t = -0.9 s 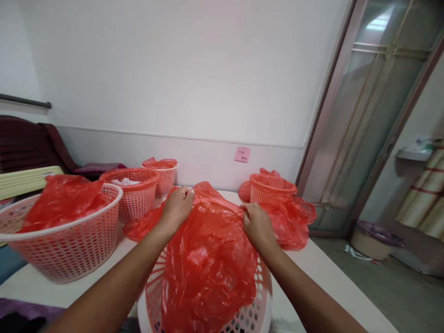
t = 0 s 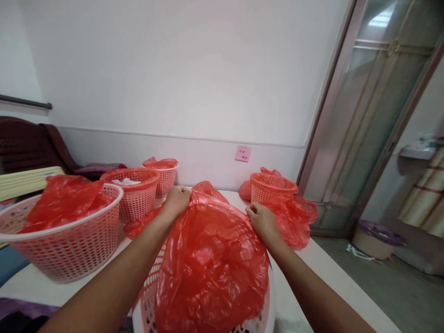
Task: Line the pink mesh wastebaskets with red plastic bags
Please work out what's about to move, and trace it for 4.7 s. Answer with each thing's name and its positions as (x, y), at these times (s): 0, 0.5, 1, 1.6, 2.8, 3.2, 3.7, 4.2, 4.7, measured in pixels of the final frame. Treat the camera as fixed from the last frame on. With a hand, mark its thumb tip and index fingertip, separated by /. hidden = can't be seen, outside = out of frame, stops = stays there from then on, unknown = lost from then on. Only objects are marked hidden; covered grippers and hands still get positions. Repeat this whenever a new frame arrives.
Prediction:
pink mesh wastebasket: (205, 287) (215, 281) (219, 278) (218, 276) (215, 276) (217, 275) (222, 269) (212, 262) (208, 253)
red plastic bag: (212, 264) (215, 265) (217, 261) (217, 261) (209, 258) (213, 259) (219, 255) (209, 245) (208, 240)
left hand: (195, 188)/(191, 198) (204, 189)/(201, 193) (196, 211)/(193, 214) (197, 227)/(194, 226) (173, 204)/(164, 218) unknown
right hand: (250, 210)/(248, 215) (228, 205)/(227, 210) (233, 204)/(233, 210) (233, 205)/(233, 210) (229, 205)/(229, 210) (231, 205)/(231, 210) (235, 204)/(234, 209) (223, 200)/(224, 205) (222, 200)/(223, 205)

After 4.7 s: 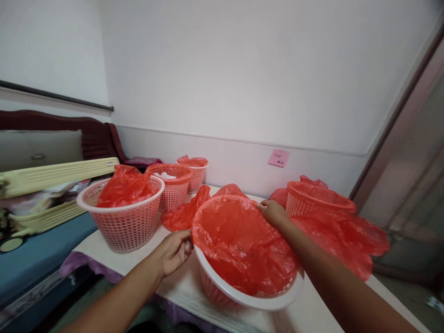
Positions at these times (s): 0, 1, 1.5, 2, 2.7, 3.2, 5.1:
pink mesh wastebasket: (244, 259) (231, 248) (228, 247) (233, 250) stops
red plastic bag: (244, 245) (233, 234) (229, 232) (235, 235) stops
left hand: (195, 234)/(197, 231) (189, 226)/(190, 223) unknown

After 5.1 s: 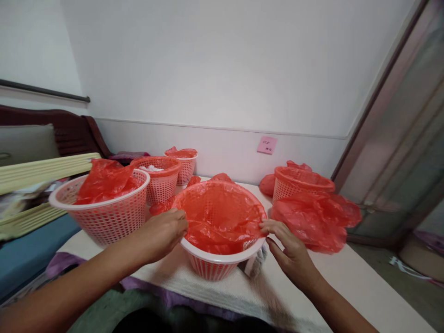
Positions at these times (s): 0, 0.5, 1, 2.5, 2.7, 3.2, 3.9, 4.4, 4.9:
left hand: (188, 230)/(187, 241) (183, 228)/(178, 235) (174, 237)/(176, 241) (193, 237)/(187, 247) (196, 231)/(186, 243) (192, 237)/(195, 243) (196, 235)/(197, 236) (197, 244)/(195, 247) (200, 243)/(195, 248)
right hand: (270, 238)/(263, 235) (271, 236)/(262, 233) (266, 233)/(265, 236) (260, 231)/(257, 238) (260, 231)/(254, 230) (259, 235)/(258, 242) (255, 237)/(247, 233) (253, 240)/(244, 232) (223, 246)/(225, 227)

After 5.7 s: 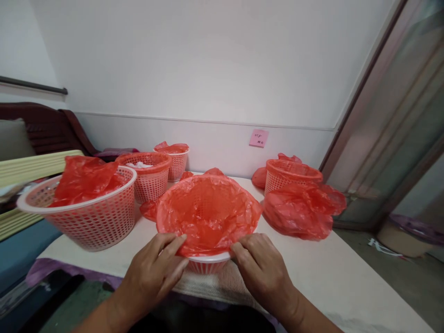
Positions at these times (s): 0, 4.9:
pink mesh wastebasket: (207, 228) (219, 284)
red plastic bag: (208, 216) (219, 280)
right hand: (237, 250)/(231, 249) (305, 300)/(290, 305)

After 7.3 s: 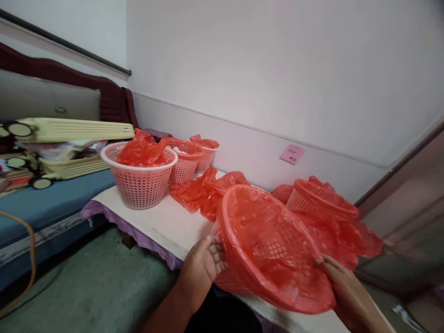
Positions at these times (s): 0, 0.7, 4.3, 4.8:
left hand: (213, 234)/(220, 241) (211, 217)/(215, 223) unknown

